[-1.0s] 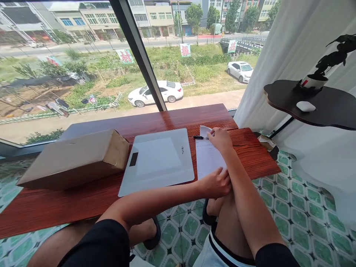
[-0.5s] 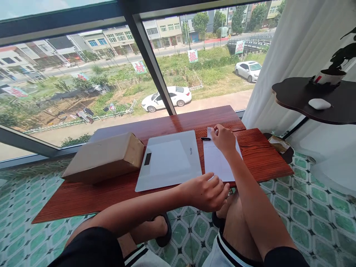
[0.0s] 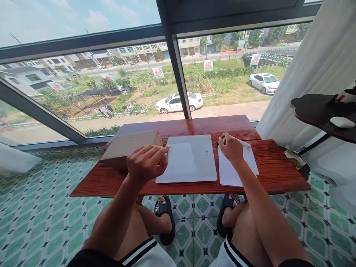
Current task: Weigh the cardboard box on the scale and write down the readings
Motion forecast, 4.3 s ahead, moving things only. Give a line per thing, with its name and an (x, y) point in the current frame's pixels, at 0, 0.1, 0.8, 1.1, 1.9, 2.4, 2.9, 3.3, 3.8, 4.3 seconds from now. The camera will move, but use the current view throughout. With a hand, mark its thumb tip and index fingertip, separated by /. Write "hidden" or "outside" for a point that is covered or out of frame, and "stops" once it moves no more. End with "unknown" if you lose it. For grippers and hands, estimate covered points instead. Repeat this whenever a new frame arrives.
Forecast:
left hand: (164, 153)/(171, 149) (157, 152)/(163, 148) (136, 150)/(142, 156) (123, 148)/(133, 153) (90, 149)/(87, 140) (112, 150)/(101, 144) (117, 152)/(109, 148) (117, 151)/(112, 149) (116, 152)/(111, 150) (112, 152)/(104, 150)
right hand: (221, 139)/(222, 141) (219, 140)/(220, 141) (215, 145)/(218, 148) (213, 144)/(216, 147) (159, 142)/(163, 135) (141, 151)/(163, 137) (141, 153)/(156, 139) (141, 153)/(155, 141) (140, 153)/(154, 142) (139, 152)/(152, 142)

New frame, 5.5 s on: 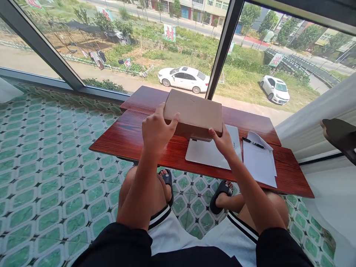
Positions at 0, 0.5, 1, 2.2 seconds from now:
brown cardboard box: (193, 114) (217, 121) (229, 126) (230, 131)
left hand: (178, 115)/(164, 104) (194, 121)/(191, 110) (202, 126)/(202, 118) (205, 131)/(205, 123)
right hand: (210, 128)/(215, 118) (232, 135)/(235, 124) (244, 139)/(245, 130) (245, 142)/(246, 133)

